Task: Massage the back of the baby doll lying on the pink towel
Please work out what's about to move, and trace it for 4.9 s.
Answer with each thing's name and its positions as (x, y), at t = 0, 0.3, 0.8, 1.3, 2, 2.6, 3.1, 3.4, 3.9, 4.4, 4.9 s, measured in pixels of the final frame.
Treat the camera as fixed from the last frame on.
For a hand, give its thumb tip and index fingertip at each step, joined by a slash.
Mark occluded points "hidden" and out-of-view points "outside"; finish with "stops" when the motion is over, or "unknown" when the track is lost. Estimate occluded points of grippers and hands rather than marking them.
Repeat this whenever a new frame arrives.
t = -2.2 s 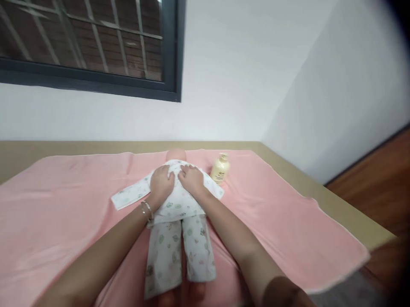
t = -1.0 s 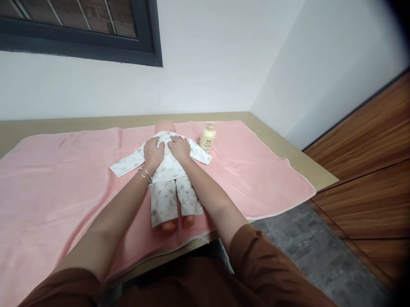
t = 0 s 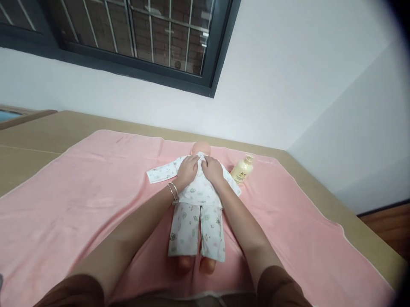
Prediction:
left hand: (196, 162)/(201, 157) (198, 162)/(197, 156) (196, 162)/(197, 156) (196, 161)/(197, 155) (197, 163)/(196, 161) (197, 164)/(196, 167) (196, 164)/(197, 165) (197, 163)/(196, 157) stops
right hand: (205, 160)/(204, 161) (201, 165)/(203, 163) (201, 165)/(202, 164) (201, 163)/(202, 155) (201, 164)/(204, 157) (201, 166)/(202, 162) (200, 167)/(201, 161) (204, 161)/(207, 156) stops

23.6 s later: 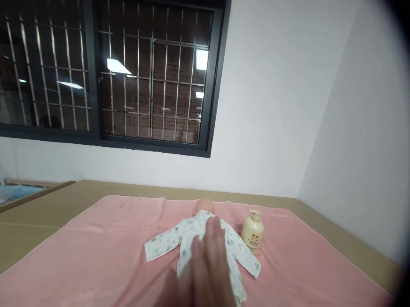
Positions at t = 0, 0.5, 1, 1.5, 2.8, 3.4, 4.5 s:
baby doll in white patterned pajamas: (204, 256) (204, 256) (206, 265) (206, 266) (202, 267) (205, 269) (208, 268)
right hand: (182, 293)/(202, 232) (237, 215)/(237, 191) unknown

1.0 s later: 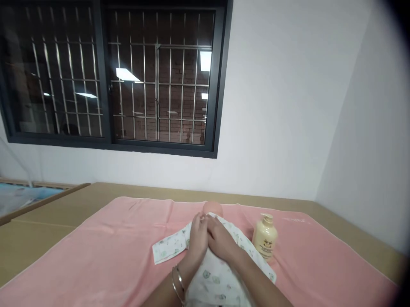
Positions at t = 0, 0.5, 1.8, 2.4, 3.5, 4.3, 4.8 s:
left hand: (205, 217)/(206, 213) (210, 222)/(212, 218) (207, 227)/(210, 221) (209, 228)/(209, 219) (211, 228)/(209, 217) (211, 225)/(213, 219) (211, 226)/(210, 222)

